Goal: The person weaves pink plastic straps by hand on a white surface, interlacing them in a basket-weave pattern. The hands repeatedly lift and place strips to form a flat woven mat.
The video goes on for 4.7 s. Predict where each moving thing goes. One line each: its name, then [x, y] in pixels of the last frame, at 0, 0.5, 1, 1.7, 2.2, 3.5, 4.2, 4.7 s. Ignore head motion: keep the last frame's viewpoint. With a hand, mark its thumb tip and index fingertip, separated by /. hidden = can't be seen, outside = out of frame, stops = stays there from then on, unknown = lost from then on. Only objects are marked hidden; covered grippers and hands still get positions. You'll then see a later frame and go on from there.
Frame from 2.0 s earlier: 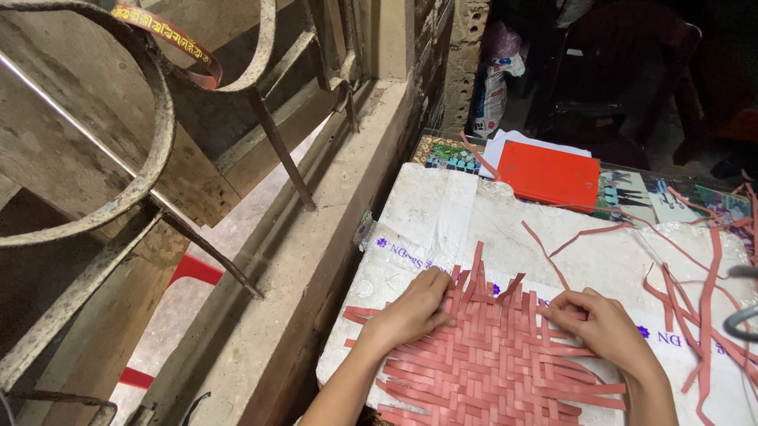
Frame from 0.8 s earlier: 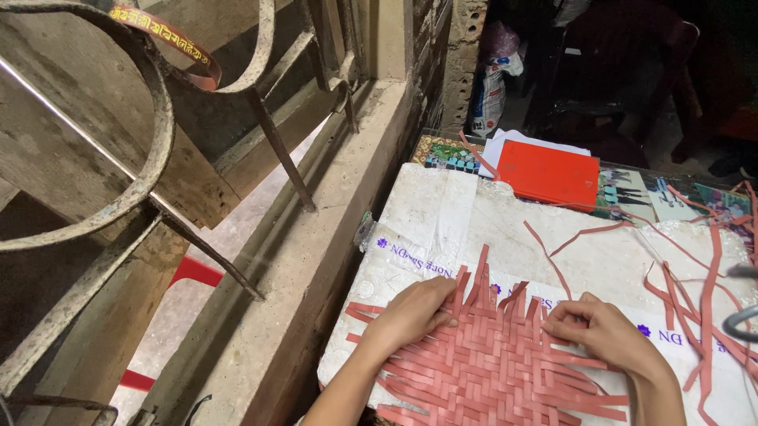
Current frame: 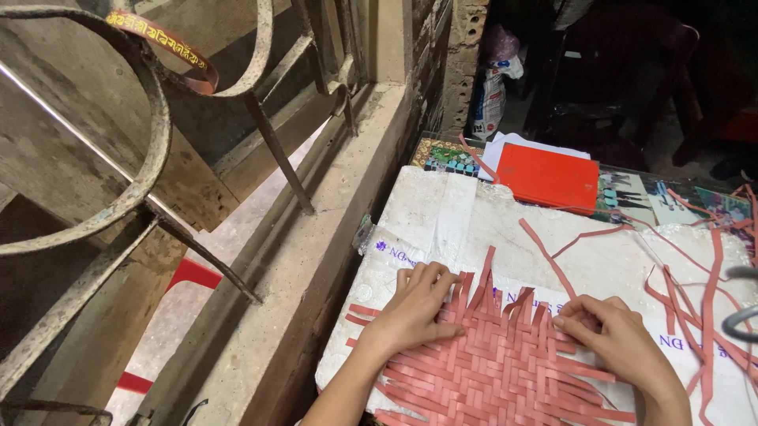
left hand: [464, 330]/[458, 284] [509, 422]/[505, 333] [509, 421]/[504, 326] [510, 423]/[490, 319] [510, 421]/[489, 321] [444, 291]/[436, 300] [499, 412]/[487, 310] [496, 408]/[486, 314]
right hand: [557, 318]/[558, 328] [564, 332]/[569, 345] [554, 330]/[562, 340] [549, 331]/[560, 345] [546, 337]/[563, 353] [533, 348]/[526, 326] [520, 379]/[522, 329] [520, 379]/[521, 332]

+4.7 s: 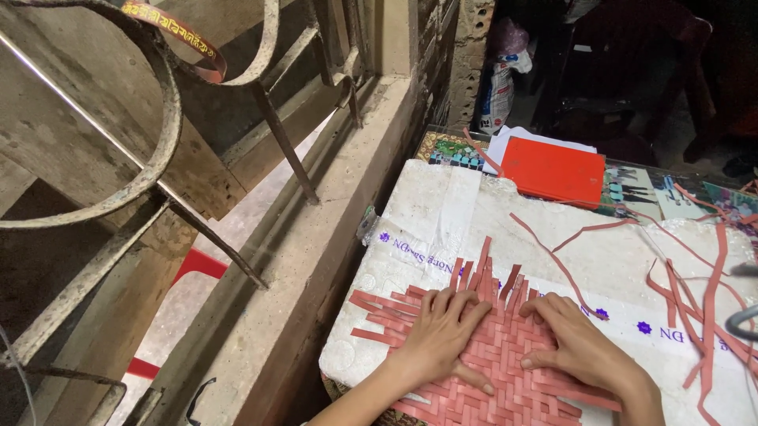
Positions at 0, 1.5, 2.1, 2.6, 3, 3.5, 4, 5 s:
left hand: [493, 394]/[485, 303] [493, 397]/[487, 297] outside/[568, 394] outside outside/[568, 416] outside/[559, 417] outside/[552, 418] [526, 422]/[561, 416]
right hand: [518, 367]/[520, 322] [571, 305]/[567, 295] [562, 327]/[556, 322] [552, 339]/[551, 314] [549, 334]/[550, 316] [552, 339]/[549, 318] [551, 338]/[548, 320] [563, 313]/[549, 305]

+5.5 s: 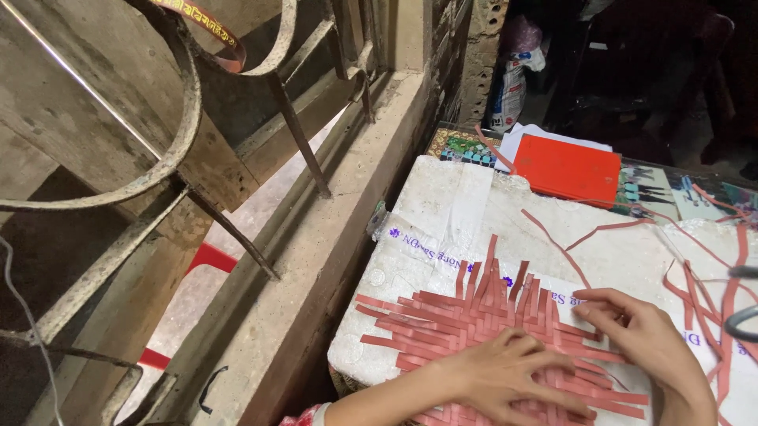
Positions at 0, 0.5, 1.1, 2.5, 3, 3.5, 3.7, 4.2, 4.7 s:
left hand: outside/[587, 409] [498, 373]/[487, 303] [500, 371]/[477, 303] [464, 367]/[447, 367] [485, 358]/[457, 301] stops
right hand: [581, 310]/[571, 303] [536, 355]/[526, 314] [537, 353]/[527, 316] [557, 329]/[556, 323] [536, 337]/[525, 320] [535, 339]/[528, 325] [536, 339]/[530, 327] [662, 290]/[667, 275] [717, 325]/[716, 331]

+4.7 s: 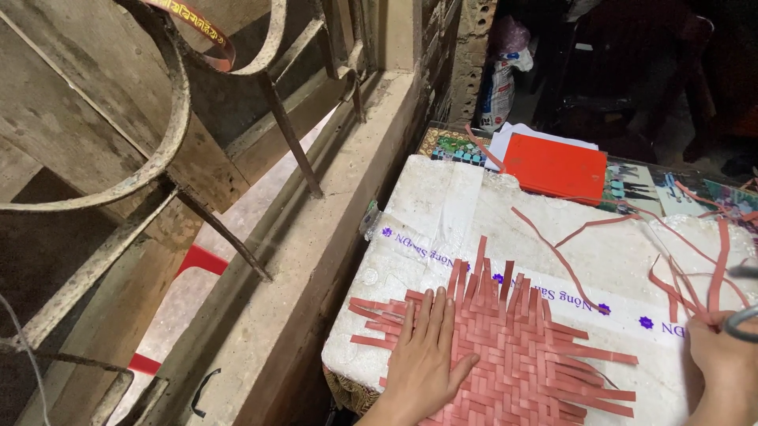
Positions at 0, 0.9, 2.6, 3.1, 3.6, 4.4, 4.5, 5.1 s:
flat pink plastic strap: hidden hidden hidden hidden [687, 238] [641, 284] [635, 291] [591, 335]
bunch of loose pink straps: [707, 296] [701, 273] [666, 287] stops
left hand: [479, 356]/[451, 301] [479, 354]/[451, 301] [477, 354]/[453, 300] [480, 355]/[457, 300] [479, 355]/[456, 300] [499, 343]/[491, 286] [507, 329]/[512, 279] [494, 313]/[491, 323]
right hand: [701, 318]/[700, 324] [699, 287]/[690, 276] unknown

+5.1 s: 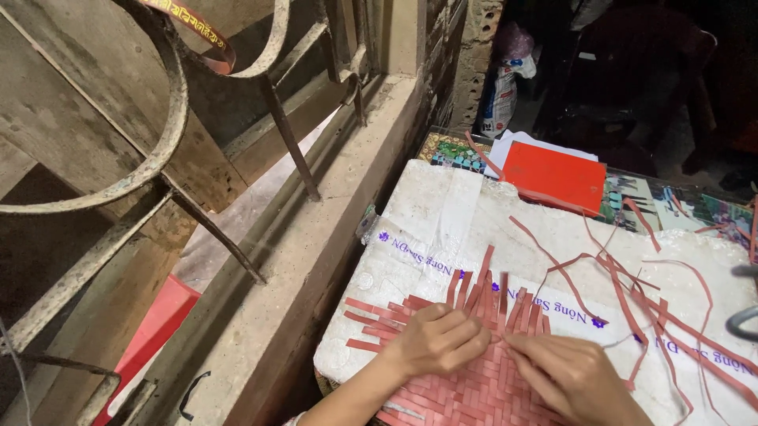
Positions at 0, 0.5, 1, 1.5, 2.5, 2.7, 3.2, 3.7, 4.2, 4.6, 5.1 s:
flat pink plastic strap: [580, 349] [563, 335] [510, 276] [509, 276] [528, 276] [528, 283] [585, 308] [536, 309] [508, 341] [509, 315] [499, 324]
left hand: [485, 324]/[482, 334] [488, 316]/[478, 313] [433, 268]/[433, 272] [436, 271]/[437, 275] [448, 280]/[450, 272] [435, 278]/[441, 275] [454, 293]/[457, 284] [474, 320]/[483, 312] [477, 331]/[483, 329] [480, 312]/[481, 303] [464, 299]/[468, 283]
right hand: [516, 360]/[509, 340] [527, 339]/[511, 317] [586, 321]/[567, 295] [605, 328]/[562, 290] [620, 301]/[599, 287] [630, 295]/[612, 286] [665, 318]/[647, 320] [591, 307]/[591, 303] [514, 365]/[497, 341] [533, 340]/[518, 318] [539, 362]/[521, 347]

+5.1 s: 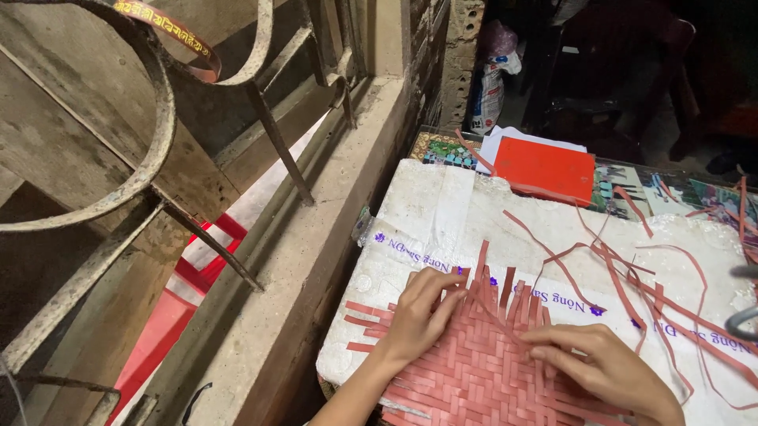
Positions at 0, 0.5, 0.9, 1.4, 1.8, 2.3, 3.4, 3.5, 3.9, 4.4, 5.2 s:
flat pink plastic strap: [497, 317] [520, 330] [533, 322] [357, 223] [430, 288] [475, 307] [502, 307] [508, 294] [489, 279] [474, 291] [490, 275]
left hand: [462, 294]/[464, 279] [487, 320]/[484, 317] [478, 312]/[475, 310] [437, 288]/[431, 273] [474, 316]/[474, 317] [469, 301]/[487, 283] [423, 282]/[424, 251] [426, 276]/[408, 234] [465, 298]/[459, 304] [465, 376]/[447, 308] [472, 320]/[461, 293]
right hand: [539, 353]/[520, 339] [530, 348]/[514, 331] [542, 331]/[527, 313] [626, 346]/[609, 313] [530, 359]/[509, 356] [554, 336]/[543, 322] [577, 336]/[566, 336] [584, 328]/[572, 325] [572, 332]/[556, 336] [545, 335]/[540, 343] [552, 326]/[544, 337]

